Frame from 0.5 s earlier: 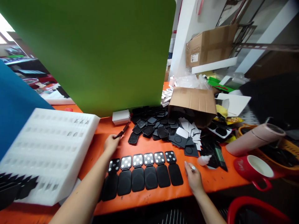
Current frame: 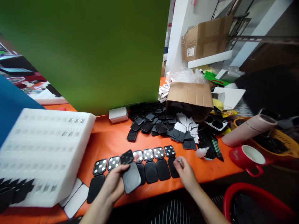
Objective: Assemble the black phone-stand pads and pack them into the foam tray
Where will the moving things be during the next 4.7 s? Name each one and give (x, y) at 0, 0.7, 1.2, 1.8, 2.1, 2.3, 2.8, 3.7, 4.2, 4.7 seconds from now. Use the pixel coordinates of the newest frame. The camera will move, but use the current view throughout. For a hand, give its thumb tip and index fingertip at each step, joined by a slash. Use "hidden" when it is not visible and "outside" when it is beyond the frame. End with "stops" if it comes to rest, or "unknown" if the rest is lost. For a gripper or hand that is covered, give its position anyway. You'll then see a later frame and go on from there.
black hinged phone-stand pad: (130, 172) (152, 176) (147, 175) (152, 174) (152, 186) (151, 182) (154, 193) (150, 190) (148, 183) (150, 189)
slim metal craft knife: (180, 162) (153, 174) (154, 178) (154, 186) (157, 175) (159, 179) (162, 189) (161, 190) (161, 190) (161, 194)
left hand: (129, 164)/(133, 157) (149, 186)/(150, 164) (151, 192)/(152, 169) (155, 189)/(155, 170) (155, 185)/(158, 180) (152, 188)/(152, 171) (154, 200)/(156, 181) (147, 193)/(150, 175) (152, 185)/(151, 170) (151, 196)/(155, 183)
right hand: (176, 161)/(175, 162) (151, 181)/(153, 177) (151, 180)/(151, 184) (149, 186)/(151, 192) (158, 170)/(153, 177) (156, 178)/(154, 185) (155, 186)/(157, 197) (153, 188)/(151, 193) (156, 175)/(153, 186) (155, 184)/(157, 196)

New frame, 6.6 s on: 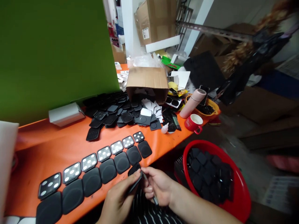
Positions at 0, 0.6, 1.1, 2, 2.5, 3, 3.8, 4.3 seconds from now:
black hinged phone-stand pad: (135, 177) (153, 151) (154, 141) (152, 141) stops
black hinged phone-stand pad: hidden hidden hidden hidden hidden (123, 110) (117, 173) (114, 170)
slim metal craft knife: (150, 190) (167, 151) (161, 138) (165, 141) (165, 143) (164, 143) (141, 146) hidden
left hand: (136, 187)/(140, 175) (147, 150)/(145, 142) (152, 157)/(152, 145) (152, 157)/(152, 143) (135, 125)/(135, 116) (122, 117)/(120, 112) (89, 163)/(111, 163) (116, 180)/(115, 161)
right hand: (143, 169)/(143, 178) (162, 152)/(164, 156) (159, 138)/(160, 141) (160, 138)/(165, 145) (161, 139)/(166, 146) (161, 139)/(166, 146) (130, 147)/(132, 154) (117, 165)/(118, 169)

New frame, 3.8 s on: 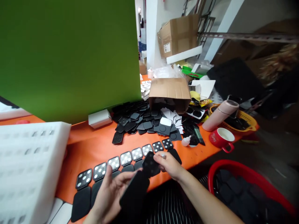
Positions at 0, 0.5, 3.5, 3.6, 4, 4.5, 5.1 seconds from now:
black hinged phone-stand pad: (140, 180) (136, 176) hidden hidden hidden (115, 199) (115, 203)
left hand: (118, 166)/(135, 169) (138, 187)/(137, 167) unknown
right hand: (153, 156)/(154, 163) (140, 172)/(140, 176) unknown

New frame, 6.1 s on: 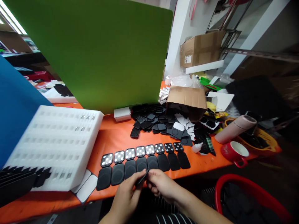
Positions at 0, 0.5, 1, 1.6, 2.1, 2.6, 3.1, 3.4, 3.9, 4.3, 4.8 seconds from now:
black hinged phone-stand pad: (142, 179) (149, 213) (152, 203) (161, 182) (194, 165) (190, 151) stops
slim metal craft knife: hidden (163, 223) (182, 205) (182, 195) (183, 186) stops
small white glue bottle: (197, 148) (197, 148) (197, 148) (197, 148) (197, 148) (197, 148) (197, 148) (196, 146) (199, 142) (197, 139) (196, 140)
left hand: (142, 183)/(147, 173) (149, 216)/(156, 205) (148, 185)/(146, 176) (161, 171)/(154, 159) (187, 173)/(188, 158) (184, 173)/(186, 157) (183, 174)/(185, 158) (185, 174)/(186, 157) (193, 177)/(192, 160) (196, 178)/(195, 161) unknown
right hand: (147, 171)/(147, 181) (155, 196)/(154, 207) (176, 188)/(174, 192) (177, 182)/(173, 177) (200, 163)/(195, 159) (194, 151)/(192, 146) (202, 150)/(200, 149) (202, 144)/(196, 144) (203, 138)/(202, 136) (194, 135)/(194, 137) (194, 137)/(191, 139)

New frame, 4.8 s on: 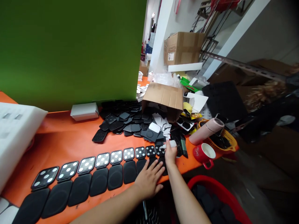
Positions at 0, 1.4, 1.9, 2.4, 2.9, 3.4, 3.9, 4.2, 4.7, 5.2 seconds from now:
small white glue bottle: (170, 144) (170, 145) (172, 147) (174, 147) (159, 143) (161, 146) (160, 142) (161, 142) (152, 144) (150, 144)
right hand: (168, 141)/(166, 142) (167, 141)/(166, 143) (169, 143)/(167, 145) (171, 143)/(168, 145) (157, 140)/(157, 141) (159, 143)/(158, 144) (157, 140)/(156, 141) (159, 140)/(157, 140) (149, 142)/(150, 144) (146, 143)/(148, 142)

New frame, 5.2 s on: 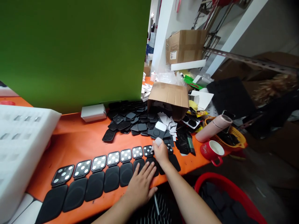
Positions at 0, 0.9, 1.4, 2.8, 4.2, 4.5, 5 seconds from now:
small white glue bottle: (157, 142) (145, 145) (145, 142) (131, 145) (104, 154) (105, 151) (103, 150)
left hand: (157, 189)/(158, 168) (157, 190)/(156, 169) (157, 190)/(156, 168) (131, 198)/(133, 175) (103, 200)/(107, 180) (102, 199)/(106, 181) (99, 201)/(104, 183)
right hand: (155, 141)/(156, 141) (142, 143)/(143, 145) (141, 140)/(142, 142) (127, 143)/(128, 145) (97, 155)/(101, 155) (99, 152)/(102, 153) (95, 150)/(98, 152)

